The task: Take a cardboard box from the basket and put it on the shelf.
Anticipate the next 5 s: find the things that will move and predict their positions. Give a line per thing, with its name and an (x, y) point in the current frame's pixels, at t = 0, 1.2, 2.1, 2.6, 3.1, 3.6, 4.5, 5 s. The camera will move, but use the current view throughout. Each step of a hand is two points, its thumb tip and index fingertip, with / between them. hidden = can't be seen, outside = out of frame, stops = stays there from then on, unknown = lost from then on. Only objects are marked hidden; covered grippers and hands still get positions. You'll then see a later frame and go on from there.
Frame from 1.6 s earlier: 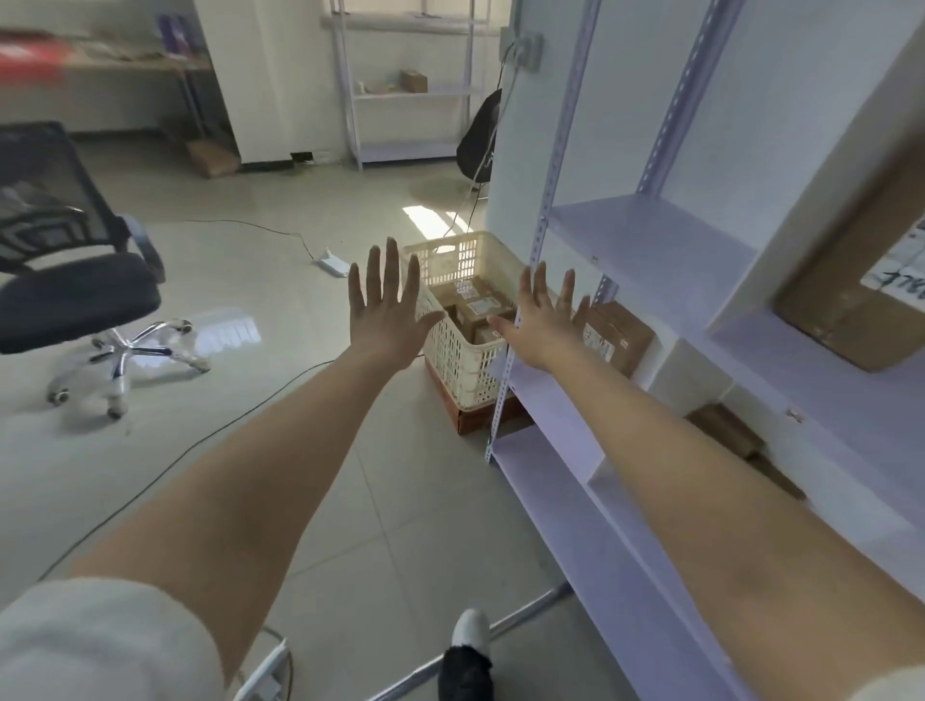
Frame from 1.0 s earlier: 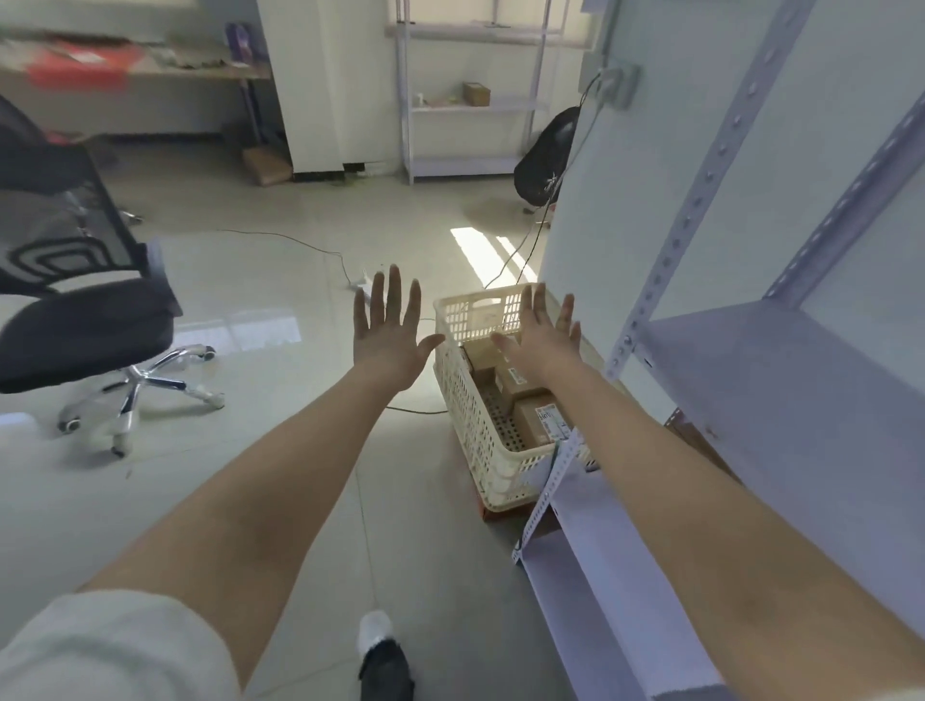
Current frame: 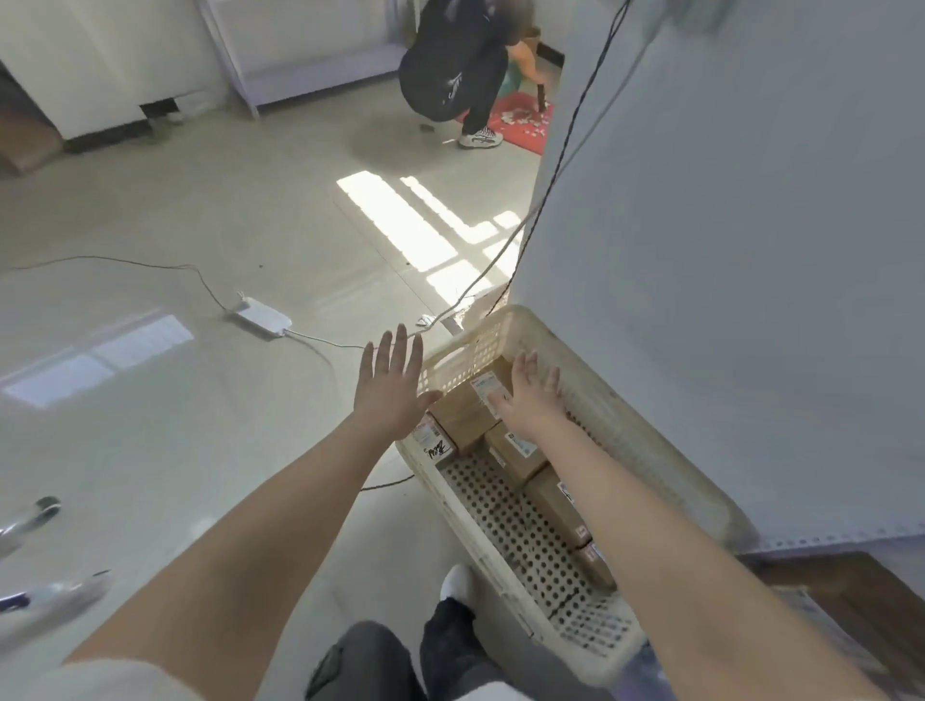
small cardboard box with black handwriting: (432, 439) (432, 439) (457, 469) (491, 433) (519, 407) (575, 355) hidden hidden
left hand: (440, 385)/(416, 332) (433, 448)/(423, 424) (460, 441)/(430, 419) (511, 424)/(463, 419) (524, 409)/(506, 390) (579, 356)/(572, 336) unknown
right hand: (487, 393)/(522, 353) (435, 449)/(456, 469) (456, 462)/(462, 496) (494, 441)/(483, 447) (528, 394)/(543, 406) (582, 357)/(585, 358) unknown

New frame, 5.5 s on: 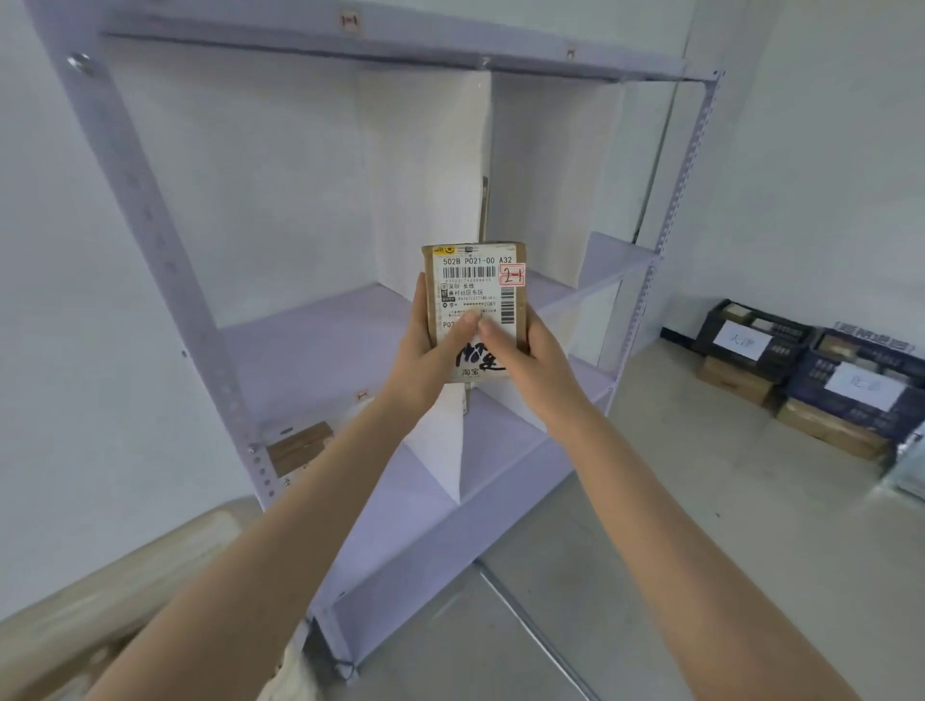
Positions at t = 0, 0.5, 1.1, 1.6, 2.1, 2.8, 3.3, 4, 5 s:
small cardboard box with black handwriting: (476, 309) (453, 394) (426, 447) (399, 485) (393, 504) (386, 492) (382, 485) (361, 451) (356, 444)
left hand: (471, 317)/(452, 281) (449, 409)/(422, 368) (429, 467)/(405, 443) (402, 506)/(379, 486) (389, 525)/(369, 504) (383, 513)/(369, 501) (379, 506)/(366, 494) (358, 468)/(352, 462) (357, 460)/(349, 461)
right hand: (477, 317)/(480, 293) (456, 407)/(455, 384) (435, 463)/(427, 440) (406, 499)/(403, 476) (401, 523)/(398, 502) (392, 507)/(392, 487) (391, 500)/(389, 481) (366, 465)/(364, 454) (362, 457)/(364, 442)

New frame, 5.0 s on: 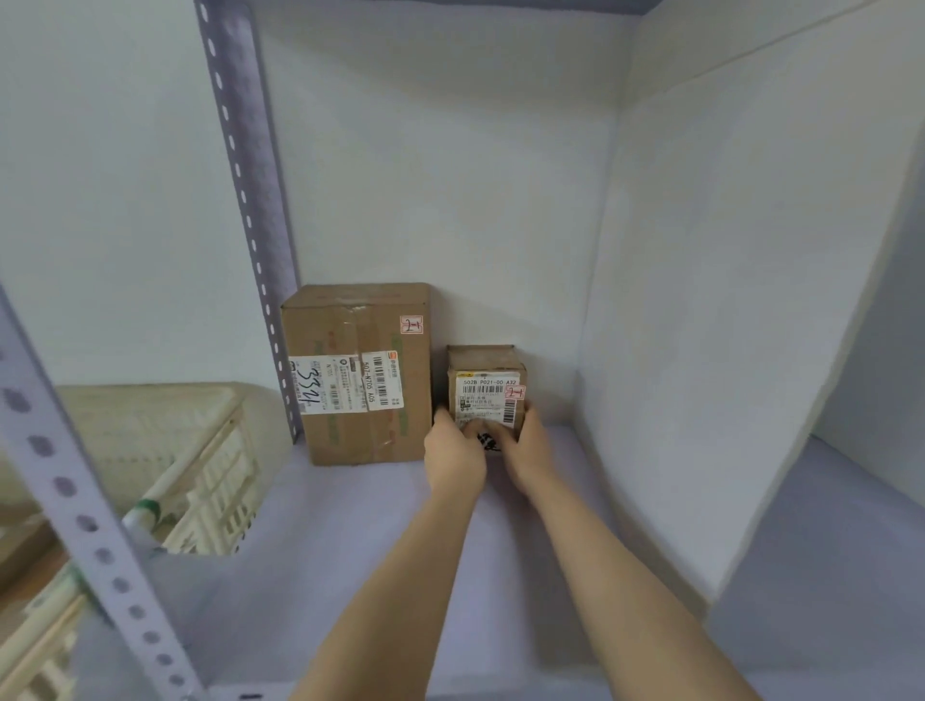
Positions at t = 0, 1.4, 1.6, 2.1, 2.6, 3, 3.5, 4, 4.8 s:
small cardboard box with black handwriting: (486, 396) (486, 417) stops
right hand: (487, 424)/(505, 403) (369, 400)/(520, 346) unknown

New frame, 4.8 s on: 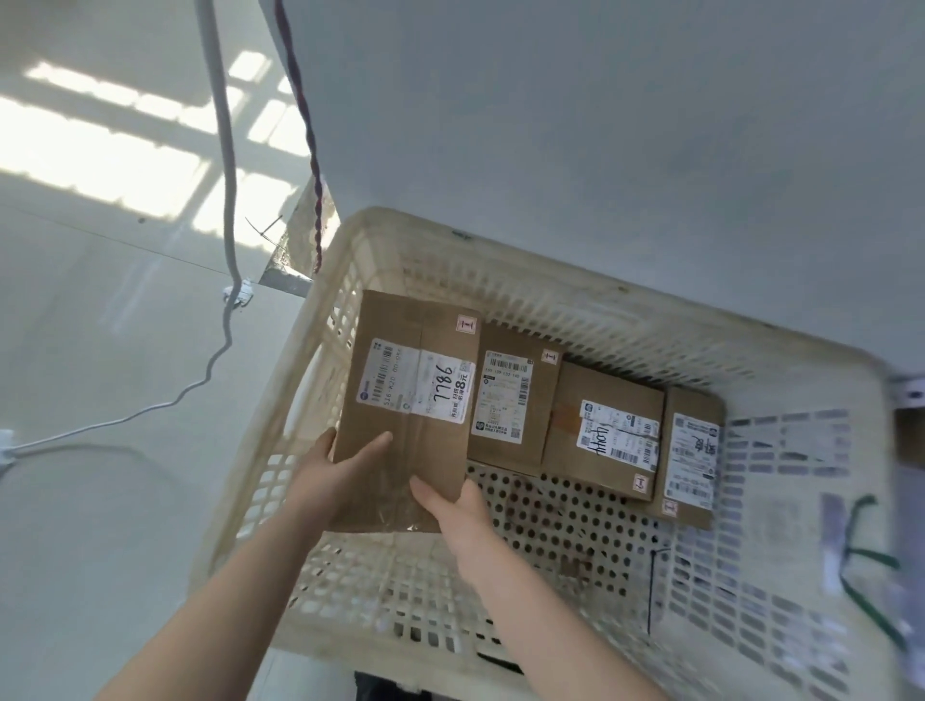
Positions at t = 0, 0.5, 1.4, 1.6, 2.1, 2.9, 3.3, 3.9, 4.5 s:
large taped cardboard box marked 7786: (409, 409) (445, 405) (719, 540) hidden hidden hidden hidden hidden hidden
left hand: (395, 434)/(364, 427) (459, 456)/(431, 419) (744, 685)/(644, 524) unknown
right hand: (407, 477)/(433, 479) (471, 471)/(492, 461) (736, 636)/(729, 556) unknown

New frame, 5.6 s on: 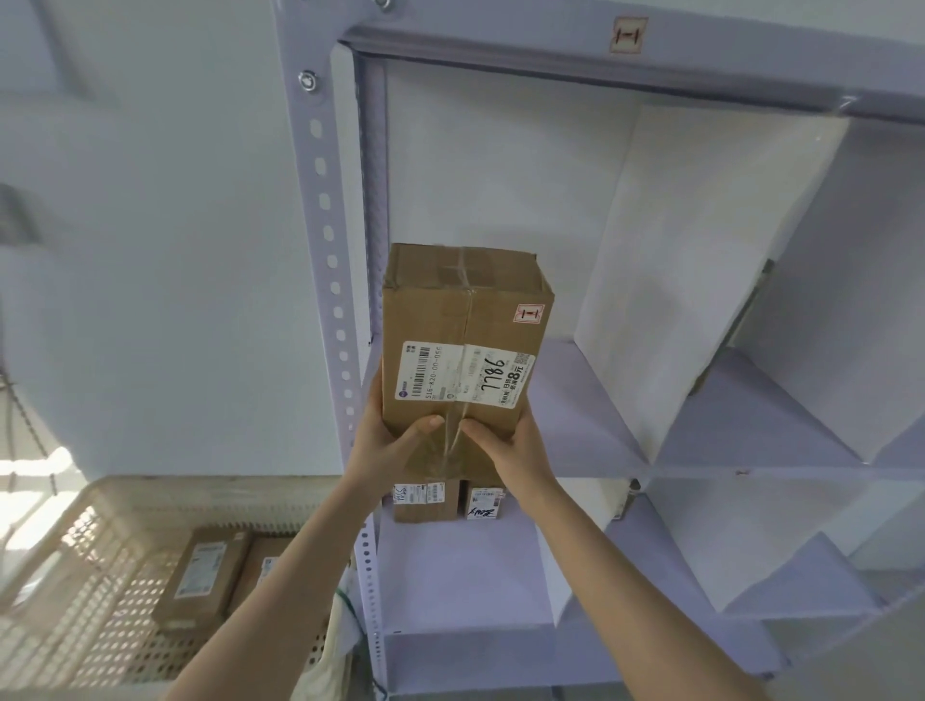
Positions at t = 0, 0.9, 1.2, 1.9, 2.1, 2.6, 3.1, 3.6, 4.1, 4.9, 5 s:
large taped cardboard box marked 7786: (461, 364) (447, 298) (445, 285) (439, 274) (439, 275) (443, 282) stops
left hand: (437, 421)/(403, 370) (432, 336)/(399, 312) (431, 320)/(396, 303) (424, 308)/(397, 295) (425, 307)/(395, 297) (419, 311)/(361, 292) (447, 359)/(406, 319) (438, 488)/(411, 422) (180, 700)/(163, 599) (86, 551)/(72, 497) (94, 548)/(83, 498)
right hand: (461, 424)/(490, 380) (449, 337)/(481, 314) (446, 323)/(473, 303) (441, 308)/(470, 292) (440, 311)/(471, 294) (447, 323)/(495, 303) (478, 354)/(503, 338) (467, 463)/(502, 421) (227, 692)/(297, 592) (167, 522)/(215, 483) (166, 526)/(213, 489)

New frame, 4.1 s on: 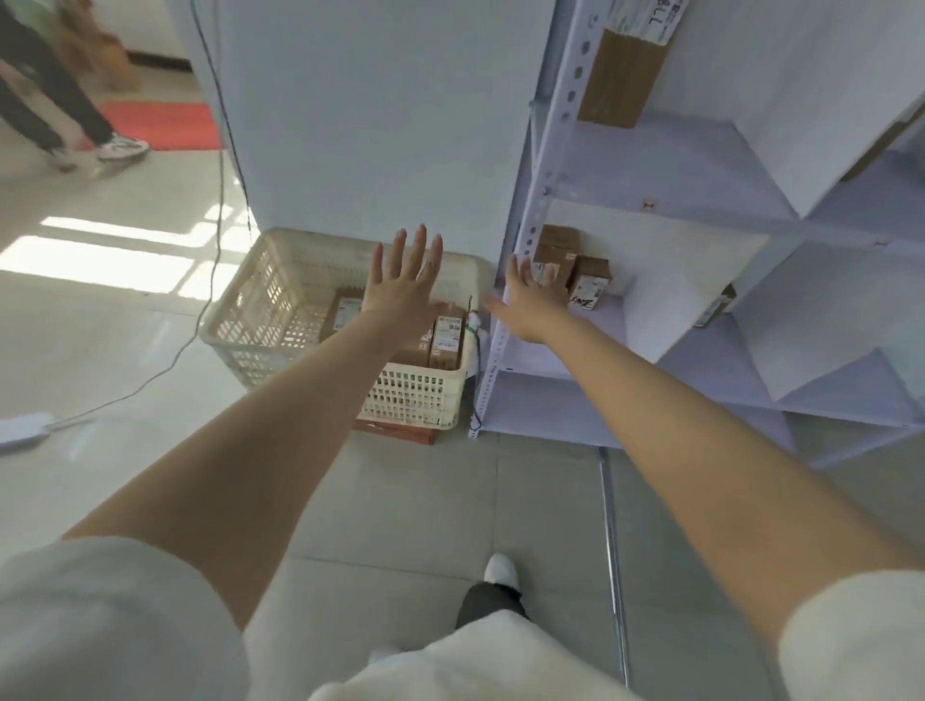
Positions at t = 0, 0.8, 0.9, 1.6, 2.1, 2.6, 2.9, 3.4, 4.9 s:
flat cardboard box with upright white label: (344, 314) (344, 314) (344, 314) (344, 314) (349, 317) (346, 319) (343, 303) (330, 249) (623, 314)
left hand: (449, 297)/(435, 233) (315, 246)/(298, 205) (314, 250)/(299, 212) (330, 306)/(309, 297) (341, 305)/(335, 320) (338, 310)/(335, 319) (336, 296)/(330, 305) (319, 238)/(311, 254) (615, 310)/(593, 303)
right hand: (480, 296)/(513, 257) (368, 236)/(392, 219) (362, 243)/(385, 228) (357, 316)/(384, 305) (358, 313)/(377, 315) (339, 308)/(360, 321) (338, 295)/(358, 305) (324, 237)/(348, 247) (631, 314)/(658, 306)

